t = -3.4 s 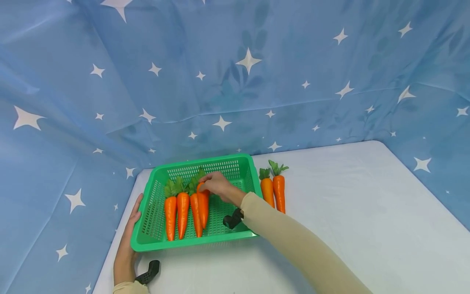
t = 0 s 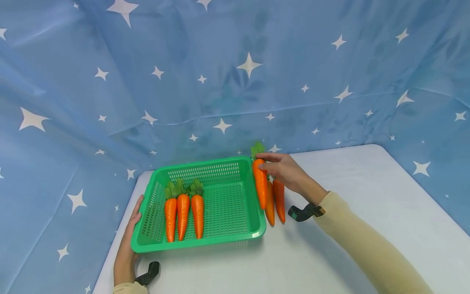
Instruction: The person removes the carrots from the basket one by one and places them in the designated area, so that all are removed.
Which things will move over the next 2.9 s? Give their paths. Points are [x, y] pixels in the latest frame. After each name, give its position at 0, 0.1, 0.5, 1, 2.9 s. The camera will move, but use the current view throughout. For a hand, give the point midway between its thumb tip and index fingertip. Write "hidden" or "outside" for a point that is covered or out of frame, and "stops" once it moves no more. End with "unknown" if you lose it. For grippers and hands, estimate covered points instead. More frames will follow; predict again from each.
orange carrot with green leaves: [261, 181] [262, 181] [277, 181] [290, 187] [291, 198]
right hand: [261, 161] [263, 161] [278, 162] [292, 169] [291, 181]

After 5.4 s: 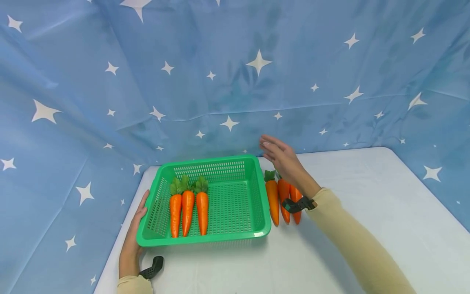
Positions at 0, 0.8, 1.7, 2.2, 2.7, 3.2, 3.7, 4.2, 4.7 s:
right hand: [267, 140] [242, 140] [218, 152] [206, 163] [203, 176] [202, 187] [197, 192] stops

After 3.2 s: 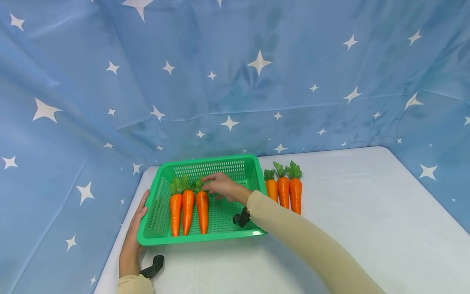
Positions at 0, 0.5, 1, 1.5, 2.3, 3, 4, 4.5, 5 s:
orange carrot with green leaves: [203, 211] [203, 210] [202, 209] [201, 205] [201, 201] [200, 197] [199, 191] [207, 182] [219, 176]
right hand: [203, 186] [198, 192] [196, 194] [199, 195] [199, 190] [198, 186] [198, 178] [206, 168] [217, 162]

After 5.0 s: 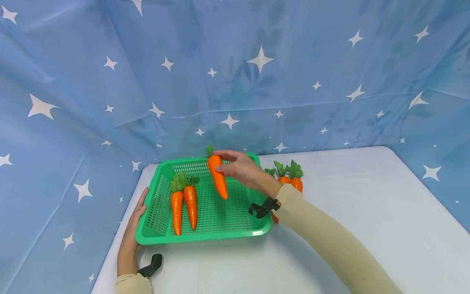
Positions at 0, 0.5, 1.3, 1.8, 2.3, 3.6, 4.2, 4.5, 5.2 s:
orange carrot with green leaves: [218, 176] [230, 173] [248, 174] [264, 173] [277, 173] [310, 183] [314, 191] [313, 195] [310, 197]
right hand: [217, 162] [230, 159] [249, 160] [264, 158] [279, 158] [311, 168] [317, 177] [316, 180] [312, 182]

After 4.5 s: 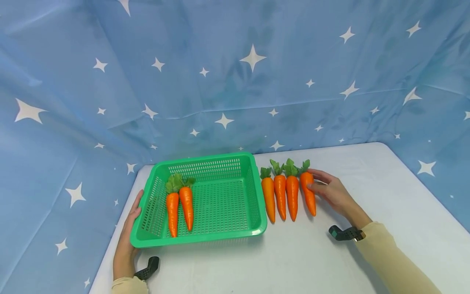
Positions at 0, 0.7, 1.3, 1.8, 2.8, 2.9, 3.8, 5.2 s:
right hand: [311, 179] [308, 180] [307, 181] [308, 180] [319, 156] [316, 154] [280, 142] [220, 149]

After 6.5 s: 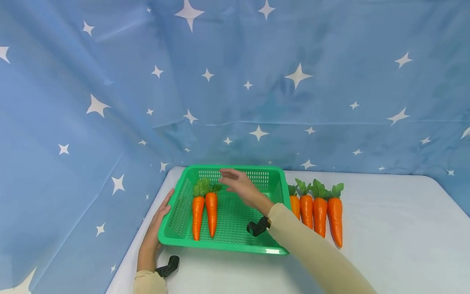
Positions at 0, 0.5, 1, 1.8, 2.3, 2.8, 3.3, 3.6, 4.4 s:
right hand: [223, 175] [220, 185] [218, 191] [214, 195] [210, 197] [208, 199] [208, 200] [209, 200] [211, 192]

